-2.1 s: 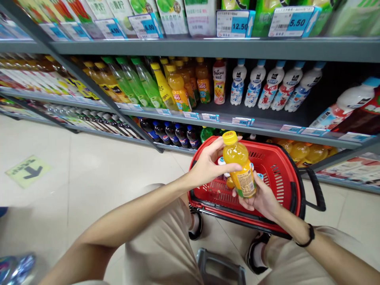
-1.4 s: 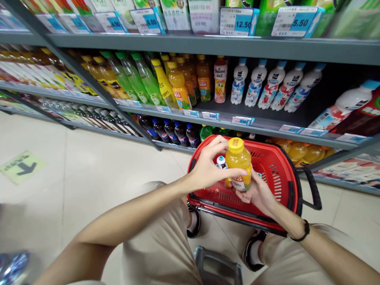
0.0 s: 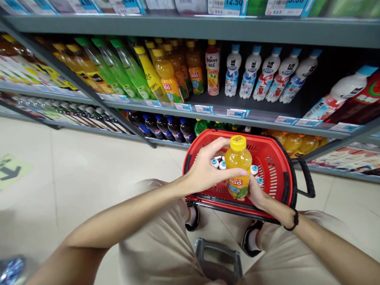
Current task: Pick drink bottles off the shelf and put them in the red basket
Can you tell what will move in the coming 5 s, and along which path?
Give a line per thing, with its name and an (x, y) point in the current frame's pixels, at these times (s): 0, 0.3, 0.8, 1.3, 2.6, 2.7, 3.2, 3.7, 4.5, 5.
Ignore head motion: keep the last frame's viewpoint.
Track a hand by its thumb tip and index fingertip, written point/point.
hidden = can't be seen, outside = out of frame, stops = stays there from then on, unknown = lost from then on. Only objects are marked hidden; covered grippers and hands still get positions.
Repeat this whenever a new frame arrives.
orange Qoo juice bottle: (238, 168) (242, 172) (240, 169) (243, 173) (241, 174) (241, 175) (237, 178) (236, 176) (230, 156) (228, 152)
left hand: (244, 177)/(241, 147) (247, 183)/(249, 152) (244, 183)/(244, 150) (246, 183)/(256, 153) (245, 178)/(250, 154) (246, 181)/(247, 154) (246, 178)/(235, 156) (242, 166)/(238, 146) (212, 122)/(215, 120) (212, 124)/(212, 122)
right hand: (240, 167)/(228, 174) (241, 171)/(225, 179) (239, 169)/(226, 176) (241, 173)/(225, 185) unknown

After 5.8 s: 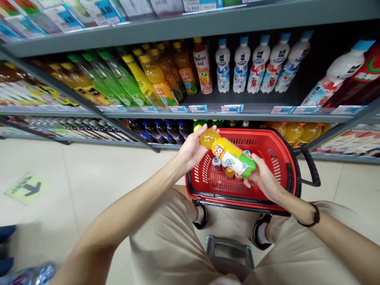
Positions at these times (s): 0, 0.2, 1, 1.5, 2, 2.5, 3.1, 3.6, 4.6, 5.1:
orange Qoo juice bottle: (227, 152) (226, 150) (228, 149) (226, 148) (225, 149) (226, 153) (218, 172) stops
left hand: (210, 124)/(209, 127) (207, 124)/(205, 127) (205, 124)/(206, 126) (204, 123)/(204, 124) (204, 125)/(204, 123) (217, 134)/(218, 133) (218, 175)/(217, 172) (229, 171)/(227, 168) (157, 79)/(143, 69) (174, 82)/(153, 67)
right hand: (248, 155)/(237, 165) (237, 170)/(241, 153) (254, 150)/(242, 174) (236, 167)/(245, 150) (246, 157)/(243, 166) (245, 161)/(243, 187) (248, 178)/(251, 179) (257, 182)/(258, 180) (252, 181)/(254, 183) (250, 177)/(251, 182)

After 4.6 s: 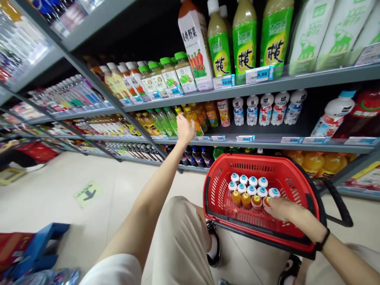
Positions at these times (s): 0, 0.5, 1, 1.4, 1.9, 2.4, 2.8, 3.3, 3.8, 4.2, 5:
orange Qoo juice bottle: (194, 121) (198, 122) (239, 168) (234, 164) (237, 173) (238, 173) (243, 171) (237, 173) (244, 170) (241, 164) (240, 165)
left hand: (193, 120)/(185, 115) (204, 122)/(192, 114) (226, 153)/(228, 148) (225, 152)/(225, 141) (227, 160)/(227, 153) (229, 162)/(230, 154) (229, 163)/(231, 155) (227, 161)/(229, 156) (226, 160)/(234, 149) (225, 150)/(230, 149) (222, 149)/(229, 145)
right hand: (267, 207)/(270, 210) (264, 202)/(266, 208) (257, 167)/(249, 179) (244, 184)/(245, 178) (241, 197)/(240, 185) (243, 195)/(249, 180) (247, 188)/(260, 175) (242, 193)/(248, 187) (258, 173)/(245, 187) (245, 184)/(251, 176) (253, 173)/(247, 191)

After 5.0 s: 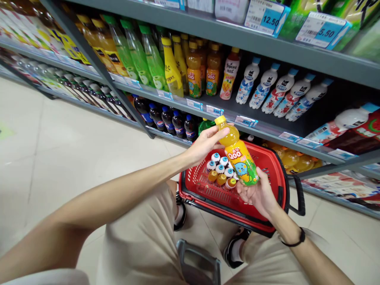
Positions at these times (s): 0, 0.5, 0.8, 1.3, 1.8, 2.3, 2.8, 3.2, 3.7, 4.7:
orange Qoo juice bottle: (237, 152) (237, 152) (237, 151) (234, 152) (231, 154) (231, 155) (231, 155) (232, 153) (240, 163) (235, 162)
left hand: (231, 129)/(235, 126) (230, 128)/(233, 130) (229, 127)/(231, 129) (224, 123)/(227, 125) (224, 123)/(227, 127) (225, 125)/(228, 128) (225, 125)/(227, 129) (226, 125)/(230, 128) (239, 157)/(245, 142) (231, 138)/(220, 141)
right hand: (255, 167)/(240, 182) (246, 171)/(242, 170) (239, 178)/(245, 173) (245, 174)/(235, 179) (246, 176)/(231, 180) (245, 177)/(230, 181) (245, 176)/(232, 184) (242, 180)/(238, 177) (234, 182)/(247, 169) (249, 168)/(236, 182)

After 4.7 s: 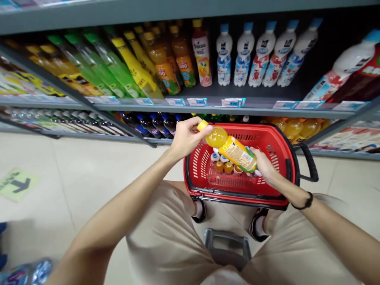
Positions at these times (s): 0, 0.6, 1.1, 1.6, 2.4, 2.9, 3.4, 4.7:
orange Qoo juice bottle: (230, 148) (205, 159) (211, 166) stops
orange Qoo juice bottle: (164, 65) (164, 65) (164, 65) (164, 65) (164, 65) (164, 65) hidden (220, 136)
left hand: (214, 125)/(207, 132) (206, 159)/(204, 155) (218, 165)/(216, 161) (218, 163)/(216, 160) (149, 74)/(146, 67) unknown
right hand: (247, 150)/(239, 166) (254, 173)/(256, 174) (254, 171)/(256, 175) (252, 171)/(254, 175) (246, 174)/(248, 177) unknown

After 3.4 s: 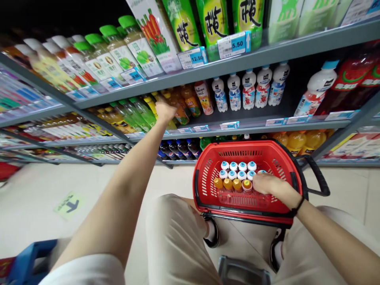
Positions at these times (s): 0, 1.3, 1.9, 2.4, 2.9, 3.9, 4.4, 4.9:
orange Qoo juice bottle: hidden (214, 156) (223, 182) (221, 184) (214, 165) (219, 170) (227, 178) (226, 178)
right hand: (248, 188)/(254, 186) (232, 166)/(222, 184) (220, 215)/(220, 198) (221, 215)/(218, 199) (223, 181)/(225, 175) (231, 172)/(221, 183) (235, 178)/(223, 197) (231, 178)/(220, 197)

